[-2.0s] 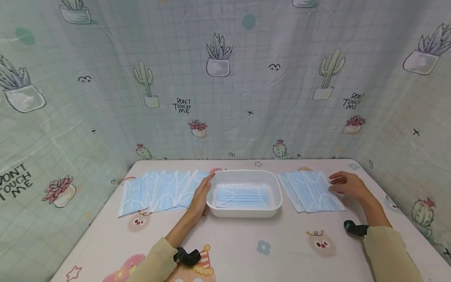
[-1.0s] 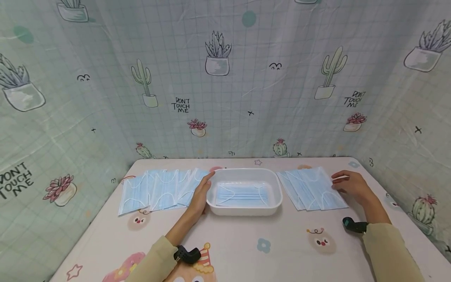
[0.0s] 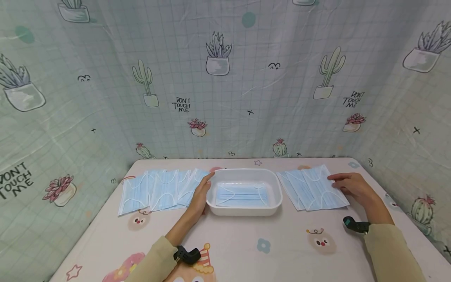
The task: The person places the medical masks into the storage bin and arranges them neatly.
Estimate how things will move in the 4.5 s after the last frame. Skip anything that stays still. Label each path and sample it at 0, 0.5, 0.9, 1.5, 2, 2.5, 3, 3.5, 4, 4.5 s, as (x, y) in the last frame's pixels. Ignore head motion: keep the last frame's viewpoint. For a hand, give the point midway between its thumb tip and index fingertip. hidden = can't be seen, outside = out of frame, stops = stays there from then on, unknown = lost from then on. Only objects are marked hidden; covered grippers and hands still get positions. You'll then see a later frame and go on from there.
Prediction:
light blue medical mask: (325, 187) (326, 188) (325, 187) (326, 187) (326, 185) (326, 182) (324, 181) (323, 178) stops
right hand: (331, 182) (330, 182) (329, 182) (329, 183) (330, 180) (330, 177) (328, 175) (326, 173) (324, 172) (322, 170)

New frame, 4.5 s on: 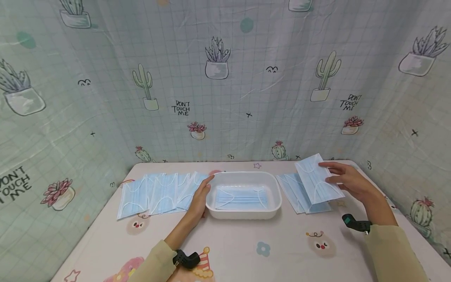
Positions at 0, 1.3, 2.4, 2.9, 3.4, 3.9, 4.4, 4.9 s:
light blue medical mask: (319, 179) (314, 179) (306, 178) (303, 179) (300, 179) (296, 181) (290, 182) (281, 183)
right hand: (321, 172) (315, 171) (308, 170) (305, 171) (304, 171) (297, 172) (293, 173) (284, 174)

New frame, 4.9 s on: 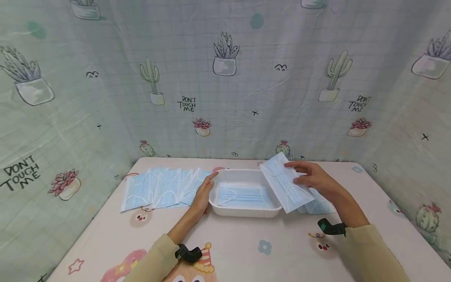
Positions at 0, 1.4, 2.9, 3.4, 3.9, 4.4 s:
light blue medical mask: (286, 183) (263, 179) (251, 179) (250, 182) (248, 187) (244, 191)
right hand: (289, 174) (263, 169) (250, 170) (249, 174) (247, 178) (244, 185)

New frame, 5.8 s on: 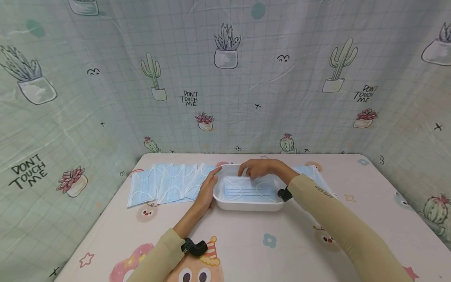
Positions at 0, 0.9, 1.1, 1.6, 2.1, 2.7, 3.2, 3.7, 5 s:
right hand: (244, 180) (244, 179) (244, 179) (246, 176) (262, 170) (287, 165) (306, 165) (312, 167) (320, 175)

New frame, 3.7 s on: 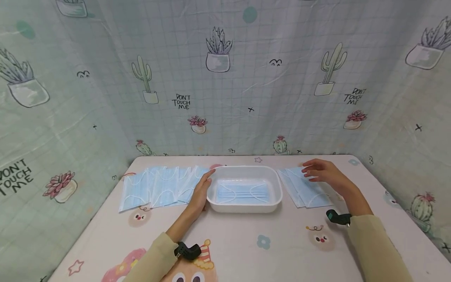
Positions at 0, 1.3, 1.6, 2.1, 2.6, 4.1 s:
right hand: (304, 168) (312, 176) (314, 179) stops

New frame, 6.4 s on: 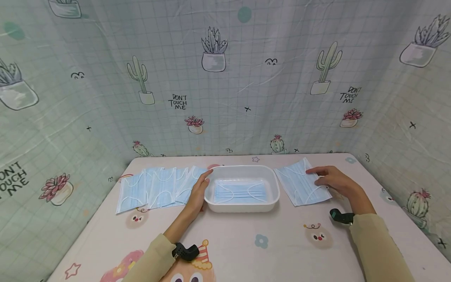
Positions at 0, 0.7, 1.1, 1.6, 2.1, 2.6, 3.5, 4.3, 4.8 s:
light blue medical mask: (307, 181) (307, 181) (310, 177) (310, 174) (310, 171) (309, 170) (308, 168) (305, 167) (304, 167)
right hand: (310, 178) (310, 176) (312, 173) (312, 169) (312, 166) (311, 165) (310, 164) (307, 162) unknown

